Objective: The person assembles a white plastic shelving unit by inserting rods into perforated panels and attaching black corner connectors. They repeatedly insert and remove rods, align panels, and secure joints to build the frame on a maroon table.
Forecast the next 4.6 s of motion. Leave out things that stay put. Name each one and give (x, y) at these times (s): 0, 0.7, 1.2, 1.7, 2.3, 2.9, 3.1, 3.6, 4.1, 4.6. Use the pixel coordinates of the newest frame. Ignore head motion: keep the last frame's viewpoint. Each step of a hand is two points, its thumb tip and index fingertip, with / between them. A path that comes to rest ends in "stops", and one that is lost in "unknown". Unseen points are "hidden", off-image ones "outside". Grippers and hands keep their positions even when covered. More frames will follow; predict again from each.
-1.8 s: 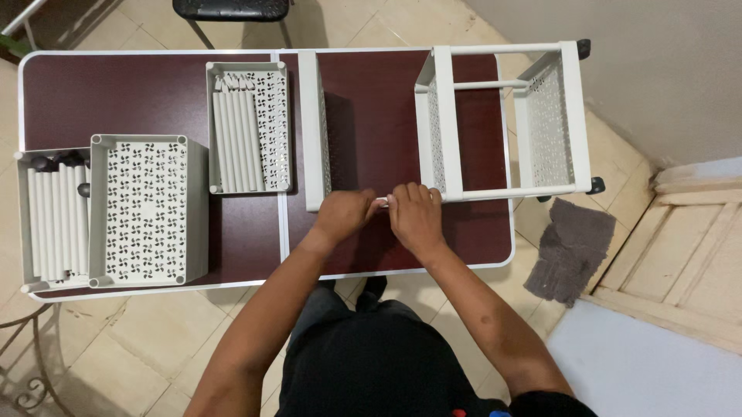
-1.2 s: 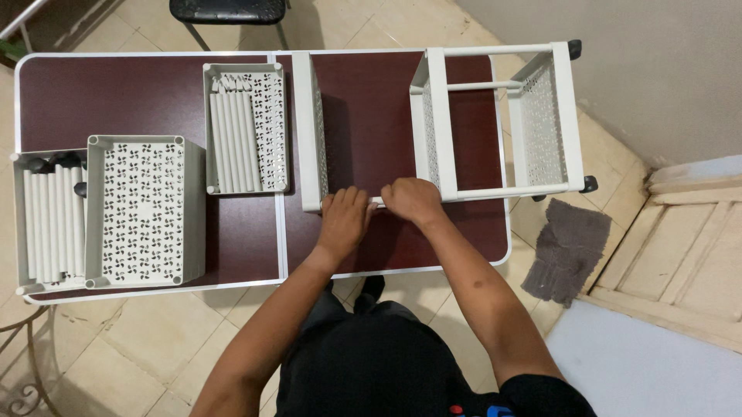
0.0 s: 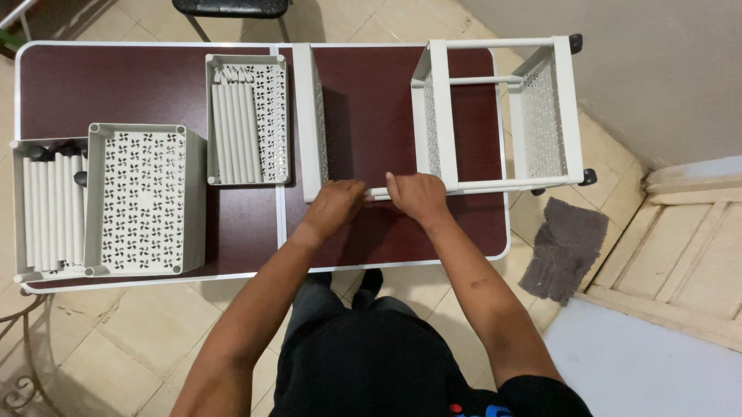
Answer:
right hand: (389, 176)/(402, 194) (385, 178)/(393, 182) (387, 194)/(393, 192) (389, 188)/(401, 209) (388, 197)/(397, 186) (391, 181)/(404, 196) (390, 179)/(404, 197) (392, 201)/(400, 186) (393, 181)/(404, 197) (391, 175)/(405, 192)

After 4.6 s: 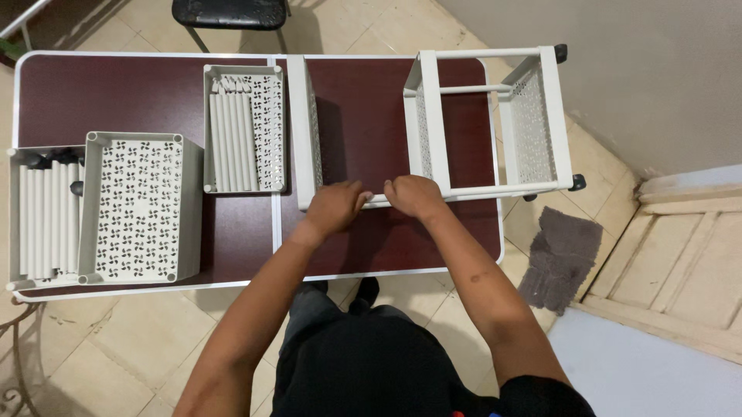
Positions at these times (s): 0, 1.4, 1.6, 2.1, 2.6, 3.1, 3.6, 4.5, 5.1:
white plastic rod: (376, 198) (375, 204) (376, 201) (381, 196) (379, 202) (380, 203) (382, 204) (379, 205) (384, 251)
left hand: (370, 195)/(358, 193) (367, 207)/(358, 202) (368, 210)/(367, 197) (380, 201)/(370, 200) (377, 207)/(369, 212) (381, 211)/(381, 198) (391, 201)/(377, 214) (350, 184)/(347, 169) (329, 184)/(330, 170)
right hand: (387, 182)/(400, 199) (385, 188)/(397, 206) (387, 189)/(393, 192) (391, 192)/(395, 196) (389, 187)/(403, 204) (408, 208)/(410, 176) (431, 203)/(432, 170) (388, 215)/(392, 203) (396, 249)/(402, 263)

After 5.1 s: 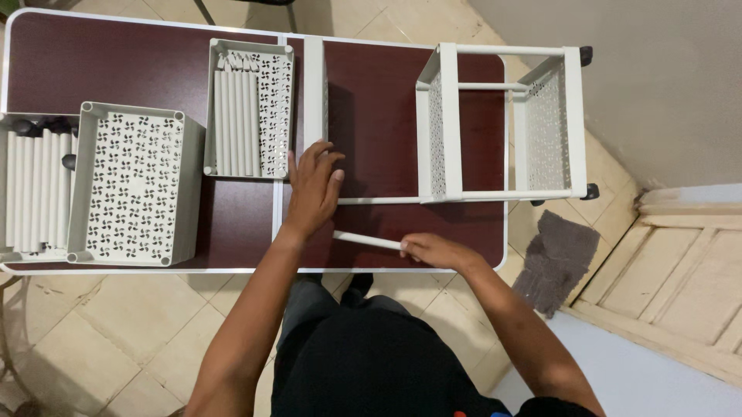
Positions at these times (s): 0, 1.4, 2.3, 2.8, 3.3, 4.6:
white wheeled shelf frame: (502, 123) (502, 123) (502, 123) (502, 123) (502, 123) (518, 141)
shallow white perforated tray: (315, 118) (323, 118) (323, 118) (323, 118) (300, 123) (282, 128)
white plastic rod: (388, 244) (259, 105) (270, 118) (241, 114) stops
left hand: (339, 172)/(341, 157) (268, 159)/(260, 144) (274, 177)/(267, 155) (279, 201)/(276, 180) (310, 216)/(304, 203) (283, 149)/(274, 166)
right hand: (400, 243)/(405, 258) (266, 136)/(272, 123) (273, 138)/(282, 130) (260, 186)/(258, 176) (425, 228)/(449, 210) (437, 162)/(448, 163)

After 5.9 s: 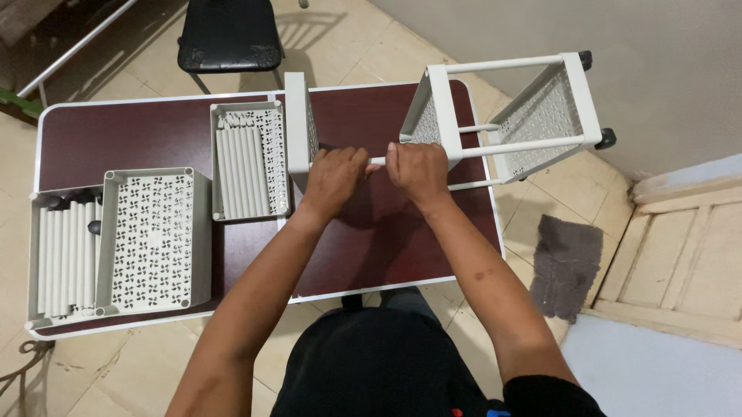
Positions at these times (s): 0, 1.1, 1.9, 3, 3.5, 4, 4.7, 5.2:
left hand: (376, 167)/(359, 166) (368, 166)/(349, 168) (359, 173)/(354, 159) (360, 175)/(356, 165) (366, 168)/(344, 171) (364, 173)/(354, 161) (377, 168)/(367, 159) (389, 159)/(378, 170)
right hand: (390, 146)/(398, 160) (379, 149)/(389, 164) (372, 169)/(381, 159) (379, 165)/(384, 161) (381, 145)/(394, 163) (411, 171)/(419, 130) (430, 154)/(433, 113) (423, 154)/(432, 115)

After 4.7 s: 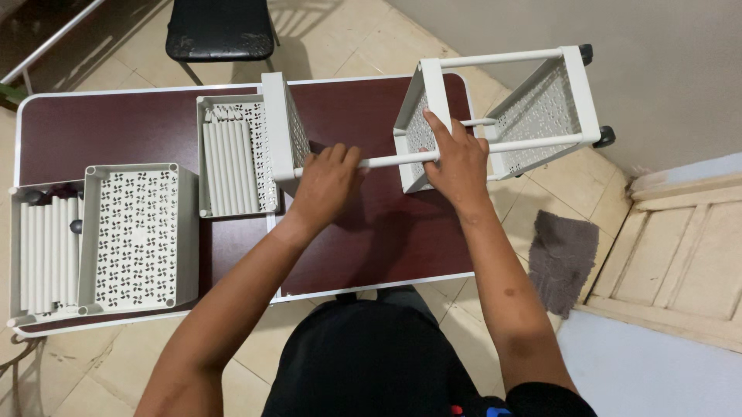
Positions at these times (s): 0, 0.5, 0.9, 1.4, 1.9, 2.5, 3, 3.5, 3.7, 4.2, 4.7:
shallow white perforated tray: (285, 132) (286, 135) (290, 135) (293, 131) (296, 137) (298, 139) (302, 138) (318, 165) (327, 188) (323, 191) (318, 190)
white plastic rod: (371, 163) (370, 164) (369, 164) (368, 165) (369, 170) (369, 186) (363, 223) (401, 222) (401, 237) (372, 248) (334, 218)
left hand: (367, 169)/(356, 159) (380, 158)/(370, 170) (393, 171)/(385, 158) (394, 160)/(382, 165) (394, 180)/(387, 165) (298, 129)/(280, 136) (306, 137)/(289, 150) (333, 200)/(317, 195) (338, 244)/(333, 239) (321, 255)/(326, 251) (314, 241)/(315, 238)
right hand: (423, 154)/(425, 111) (415, 154)/(424, 114) (415, 156)/(426, 114) (408, 158)/(428, 112) (408, 184)/(408, 131) (392, 199)/(388, 179) (370, 216)/(376, 244) (412, 235)/(402, 249) (417, 254)/(409, 267) (387, 266)/(380, 259) (343, 241)/(343, 229)

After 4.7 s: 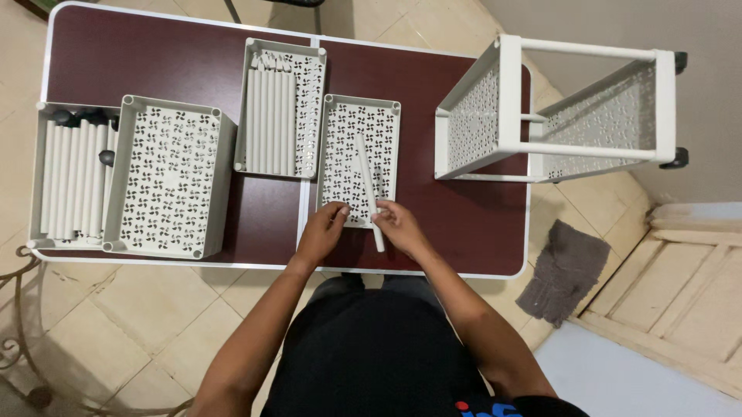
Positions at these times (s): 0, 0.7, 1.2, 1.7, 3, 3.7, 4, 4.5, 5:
white wheeled shelf frame: (556, 112) (556, 112) (556, 112) (556, 112) (556, 112) (556, 112) (556, 112) (537, 114) (482, 106)
shallow white perforated tray: (358, 161) (351, 149) (351, 149) (350, 164) (312, 225) (296, 212) (294, 217) stops
white plastic rod: (370, 192) (305, 114) (298, 118) stops
left hand: (347, 213)/(347, 209) (300, 166)/(296, 149) (300, 170)/(294, 158) (314, 218)/(303, 218) (271, 253)/(256, 243) (285, 246)/(268, 229) (368, 207)/(357, 181) (523, 151)/(516, 139) (452, 142)/(443, 133)
right hand: (373, 217)/(373, 205) (302, 138)/(305, 139) (298, 139)/(307, 139) (367, 195)/(363, 184) (377, 235)/(377, 215) (373, 240)/(375, 226) (468, 208)/(472, 196) (549, 151)/(567, 142) (497, 152)/(505, 139)

